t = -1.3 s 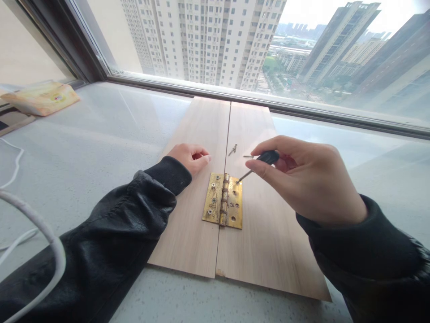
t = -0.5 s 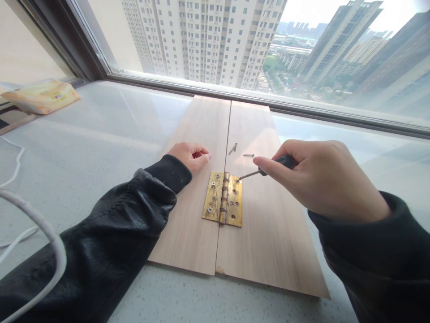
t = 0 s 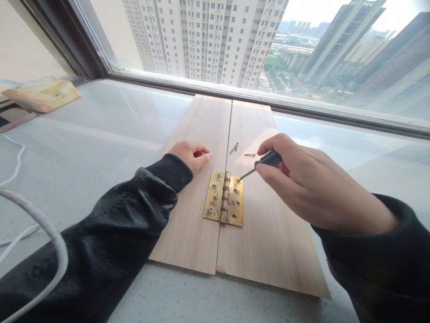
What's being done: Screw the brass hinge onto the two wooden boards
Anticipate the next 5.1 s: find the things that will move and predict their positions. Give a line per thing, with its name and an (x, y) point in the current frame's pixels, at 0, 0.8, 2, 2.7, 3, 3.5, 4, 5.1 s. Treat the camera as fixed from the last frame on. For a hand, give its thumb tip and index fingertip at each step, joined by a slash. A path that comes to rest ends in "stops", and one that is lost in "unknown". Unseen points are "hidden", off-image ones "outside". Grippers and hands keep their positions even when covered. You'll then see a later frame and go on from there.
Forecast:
right hand: (257, 163)/(260, 159) (254, 155)/(280, 173) (264, 164)/(259, 155) (258, 173)/(276, 177) (253, 171)/(281, 179) (259, 158)/(261, 160) (252, 174)/(264, 173) (256, 162)/(256, 156)

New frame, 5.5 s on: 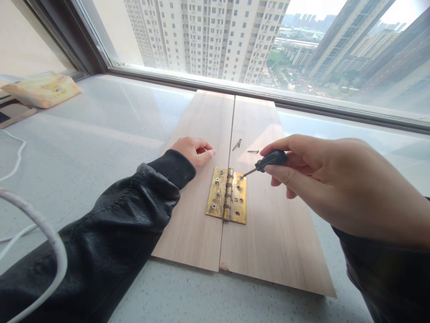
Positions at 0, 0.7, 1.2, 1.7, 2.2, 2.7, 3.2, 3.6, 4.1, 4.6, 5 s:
right hand: (273, 167)/(265, 163) (264, 152)/(289, 170) (260, 162)/(253, 162) (260, 163)/(263, 161) (262, 157)/(301, 176) (257, 167)/(254, 161) (263, 167)/(262, 161) (256, 157)/(282, 165) (256, 158)/(256, 155) (269, 171)/(259, 163) (261, 167)/(280, 172)

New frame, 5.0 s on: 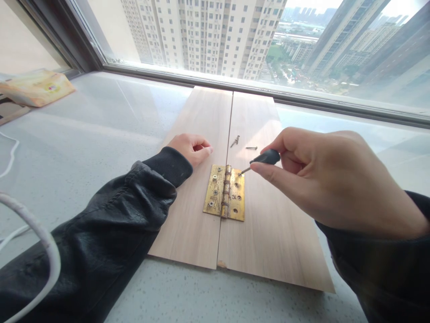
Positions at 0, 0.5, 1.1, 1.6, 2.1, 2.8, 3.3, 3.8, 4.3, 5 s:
small black-handled screwdriver: (261, 161) (262, 155) (260, 158) (263, 154) (259, 159) (259, 156) (265, 154) (254, 158) (255, 154) (258, 156)
right hand: (258, 162)/(278, 168) (257, 154)/(256, 148) (252, 158)/(267, 159) (255, 145)/(281, 158) (256, 165)/(248, 161) (256, 154)/(279, 162) (264, 145)/(290, 165) (253, 163)/(244, 158) (254, 157)/(262, 158) (252, 161)/(246, 157)

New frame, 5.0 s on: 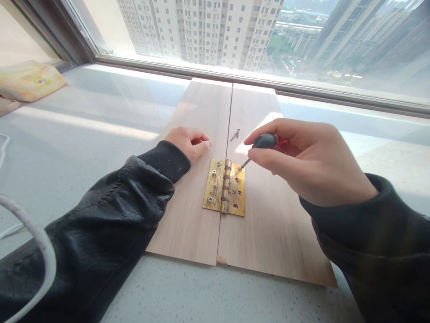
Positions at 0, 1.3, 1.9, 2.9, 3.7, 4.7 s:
small black-handled screwdriver: (259, 148) (263, 146) (263, 149) (280, 141) (267, 146) (269, 147)
right hand: (253, 154)/(247, 150) (256, 136)/(289, 157) (261, 145)/(260, 145) (284, 128)/(282, 142) (268, 138)/(263, 143) (272, 147)/(266, 144)

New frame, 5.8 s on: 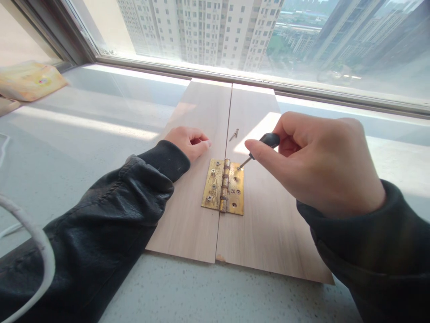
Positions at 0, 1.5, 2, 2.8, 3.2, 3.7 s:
small black-handled screwdriver: (261, 149) (262, 152) (258, 149) (254, 149) (255, 151) (254, 143)
left hand: (210, 143)/(208, 146) (223, 152)/(222, 149) (261, 157)/(250, 153) (260, 160)/(255, 158) (263, 159)/(257, 152) (262, 150)/(249, 151)
right hand: (251, 143)/(282, 156) (261, 147)/(297, 163) (246, 149)/(297, 161) (260, 150)/(248, 146) (254, 152)/(256, 148) (247, 134)/(282, 143)

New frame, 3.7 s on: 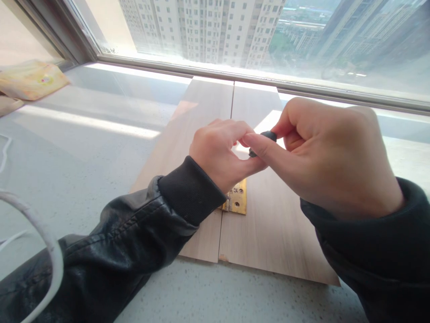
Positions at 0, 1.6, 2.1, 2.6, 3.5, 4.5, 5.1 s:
small black-handled screwdriver: (259, 145) (256, 149) (252, 157) (253, 152) (259, 148) (262, 152) (264, 149)
left hand: (267, 152)/(254, 153) (263, 156)/(256, 154) (267, 167)/(270, 167) (267, 160)/(252, 153) (266, 160)/(252, 156) (272, 165)/(266, 156) (271, 156)/(264, 157)
right hand: (253, 136)/(288, 147) (244, 144)/(276, 149) (256, 161)/(244, 149) (248, 152)/(263, 150) (250, 139)/(284, 149) (260, 150)/(271, 151) (252, 141)/(282, 149)

